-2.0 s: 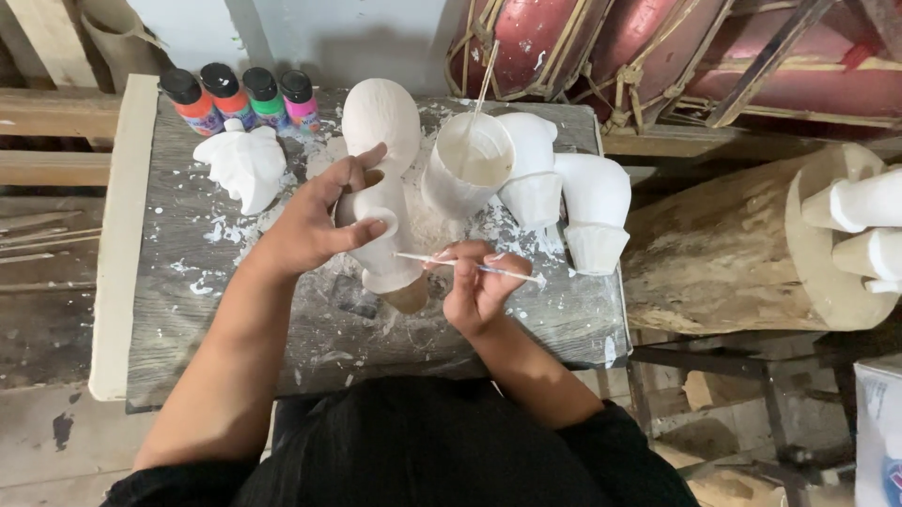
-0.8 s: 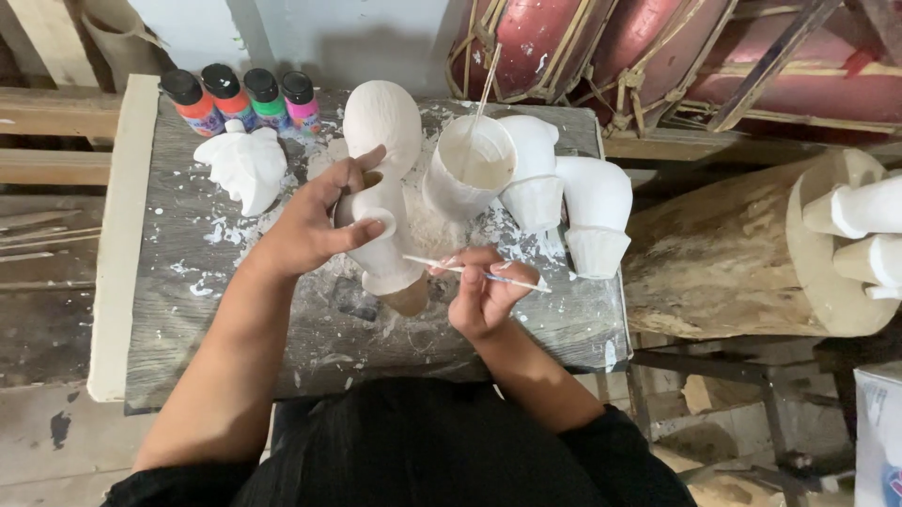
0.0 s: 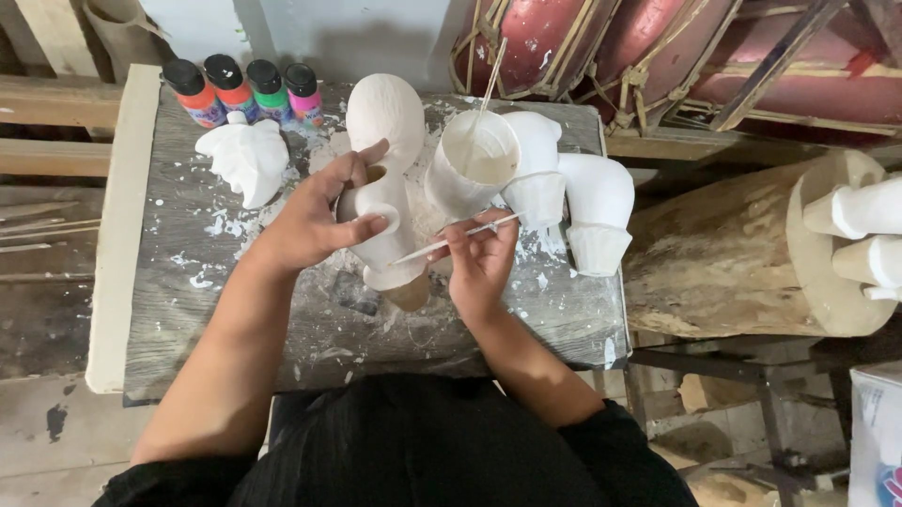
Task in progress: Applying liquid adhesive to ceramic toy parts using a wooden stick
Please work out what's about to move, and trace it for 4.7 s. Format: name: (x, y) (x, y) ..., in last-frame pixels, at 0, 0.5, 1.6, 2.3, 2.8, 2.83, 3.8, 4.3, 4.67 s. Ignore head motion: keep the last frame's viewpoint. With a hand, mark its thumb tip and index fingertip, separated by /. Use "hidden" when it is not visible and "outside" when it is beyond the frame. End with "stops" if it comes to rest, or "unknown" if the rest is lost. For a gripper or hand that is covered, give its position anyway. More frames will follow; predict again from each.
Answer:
thin white-coated wooden stick: (458, 237) (442, 231) (464, 253) (453, 302) (461, 295) (465, 292) (465, 289) (475, 282) (467, 288)
right hand: (454, 231)/(480, 221) (438, 215)/(457, 213) (481, 244)/(474, 233) (423, 291)/(416, 297) (433, 282)/(428, 291) (437, 279)/(432, 289) (437, 279)/(429, 285) (448, 269)/(440, 277) (440, 275)/(435, 283)

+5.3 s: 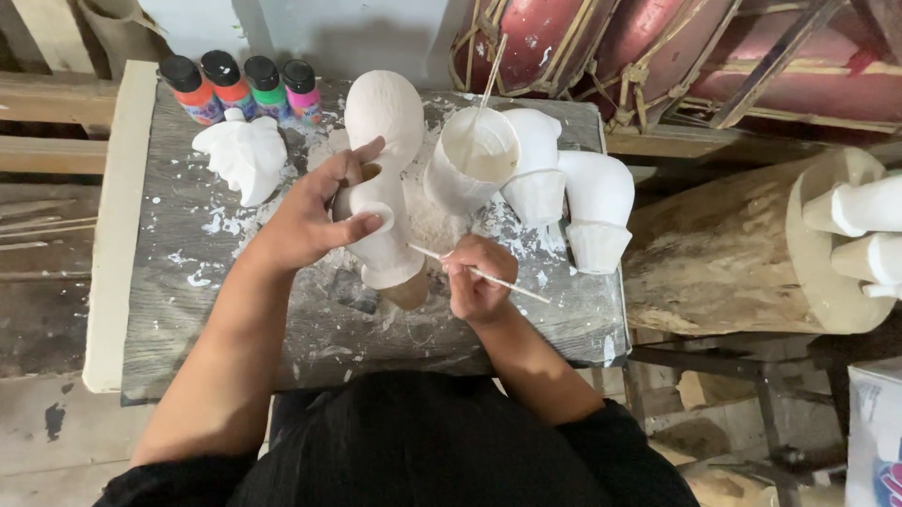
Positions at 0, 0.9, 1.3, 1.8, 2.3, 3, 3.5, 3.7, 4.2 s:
thin white-coated wooden stick: (479, 273) (505, 248) (534, 140) (493, 126) (568, 114) (482, 132) (537, 155) (534, 162) (503, 184)
right hand: (451, 262)/(446, 269) (475, 235)/(487, 234) (523, 130)/(520, 139) (478, 144)/(480, 142) (557, 116)/(553, 107) (471, 140)/(463, 139) (517, 167)/(507, 170) (516, 169)/(511, 170) (533, 162)/(525, 168)

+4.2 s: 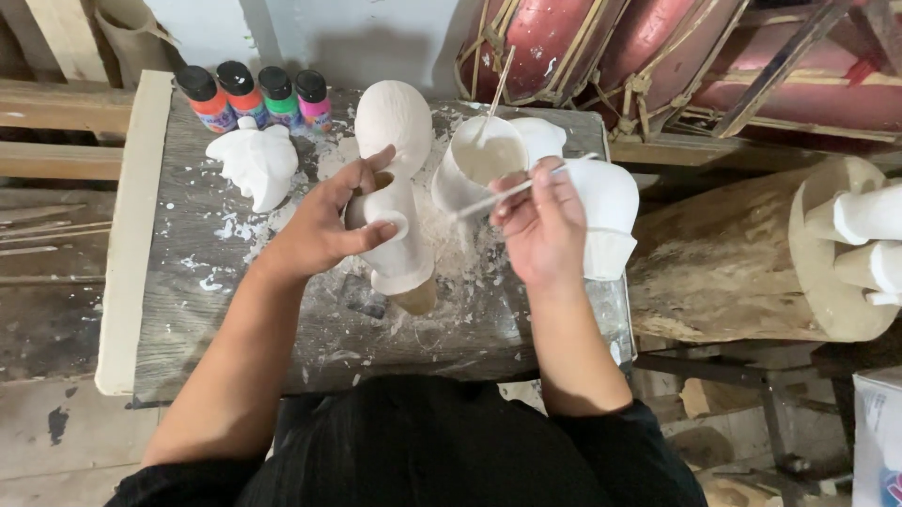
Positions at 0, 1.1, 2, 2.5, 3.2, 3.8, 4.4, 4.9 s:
thin white-coated wooden stick: (510, 193) (476, 287) (471, 291) (463, 297) (501, 265) (486, 286) (471, 292) (481, 278)
right hand: (540, 172)/(532, 178) (460, 281)/(479, 287) (453, 288)/(473, 291) (443, 292)/(461, 297) (494, 260)/(510, 264) (468, 275)/(494, 282) (451, 283)/(481, 290) (465, 272)/(490, 276)

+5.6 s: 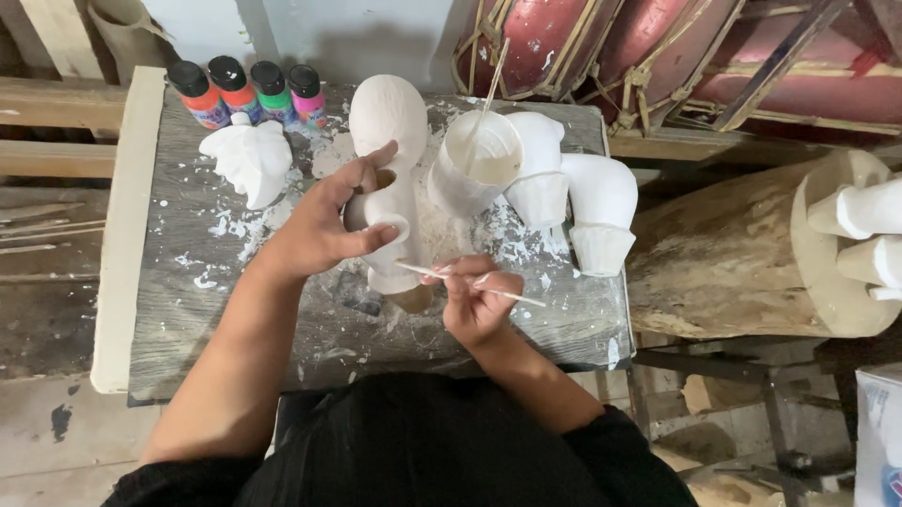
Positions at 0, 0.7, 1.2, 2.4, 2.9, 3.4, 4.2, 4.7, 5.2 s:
white hollow toy torso: (390, 235) (388, 236) (391, 236) (387, 236) (389, 242) (412, 240) (405, 234) (406, 241) (407, 241)
thin white-coated wooden stick: (471, 283) (488, 270) (491, 264) (516, 235) (507, 129) (521, 134) (526, 134) (506, 148) (526, 150)
left hand: (393, 231)/(368, 209) (391, 231)/(366, 207) (393, 234)/(370, 208) (386, 230)/(362, 207) (394, 266)/(385, 220) (402, 289)/(407, 236) (390, 284)/(396, 231) (404, 289)/(409, 232) (401, 302)/(413, 238)
right hand: (452, 274)/(481, 279) (472, 262)/(498, 270) (474, 259)/(502, 267) (497, 226)/(525, 233) (491, 123)/(495, 131) (519, 123)/(512, 125) (526, 131)/(521, 126) (484, 141)/(495, 150) (500, 151)/(510, 158)

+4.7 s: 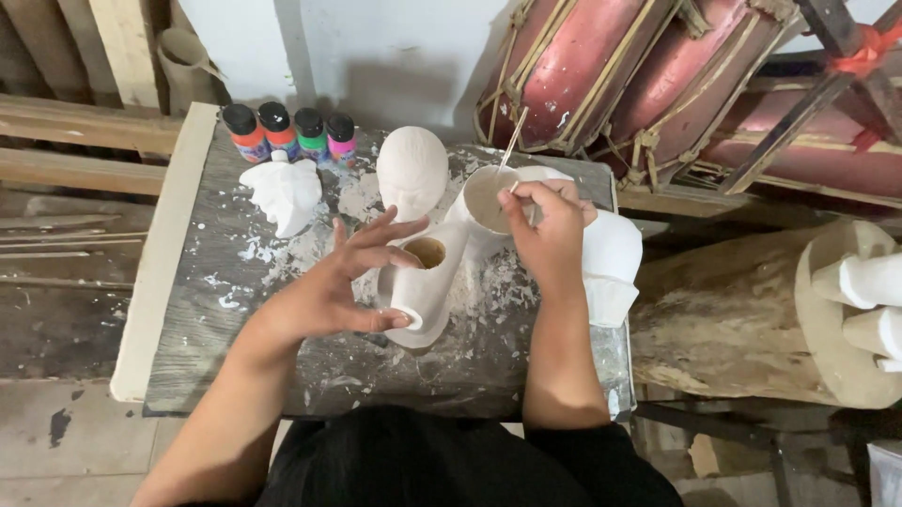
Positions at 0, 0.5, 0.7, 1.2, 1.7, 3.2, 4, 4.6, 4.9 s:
thin white-coated wooden stick: (519, 201) (538, 204) (541, 212) (548, 212) (539, 231) (550, 244) (552, 253) (554, 249) (554, 226)
left hand: (414, 328)/(423, 275) (410, 340)/(427, 280) (410, 339)/(425, 281) (429, 344)/(441, 282) (417, 356)/(431, 285) (379, 315)/(405, 268) (380, 324)/(407, 275) (383, 316)/(411, 270) (390, 297)/(415, 253)
right hand: (499, 194)/(508, 202) (513, 203)/(522, 210) (521, 213)/(530, 218) (526, 217)/(536, 221) (566, 229)/(553, 227) (555, 244)/(550, 233) (558, 259)/(551, 250) (562, 255)/(555, 245) (571, 232)/(562, 223)

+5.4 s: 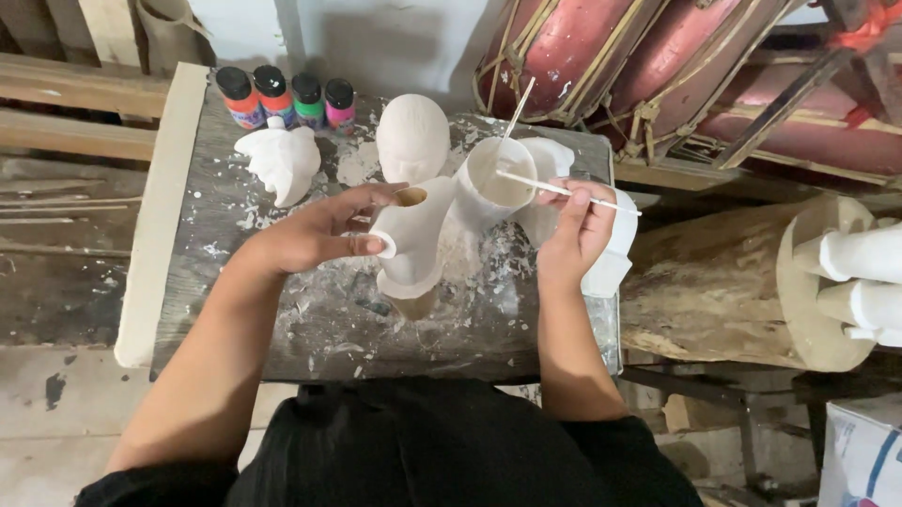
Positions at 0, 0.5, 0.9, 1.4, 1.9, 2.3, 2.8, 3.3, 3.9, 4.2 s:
thin white-coated wooden stick: (568, 193) (574, 184) (529, 206) (538, 177) (504, 198) (499, 209) (498, 212) (514, 195) (498, 229) (511, 198)
left hand: (394, 245)/(413, 209) (411, 258)/(426, 218) (399, 269)/(415, 226) (409, 285)/(431, 240) (393, 280)/(413, 235) stops
right hand: (590, 195)/(574, 189) (579, 184)/(594, 177) (533, 207)/(547, 199) (537, 182)/(552, 172) (494, 204)/(511, 200) (480, 216)/(497, 216) (485, 212)/(499, 217) (493, 199)/(508, 204) (473, 236)/(490, 239) (490, 206)/(505, 210)

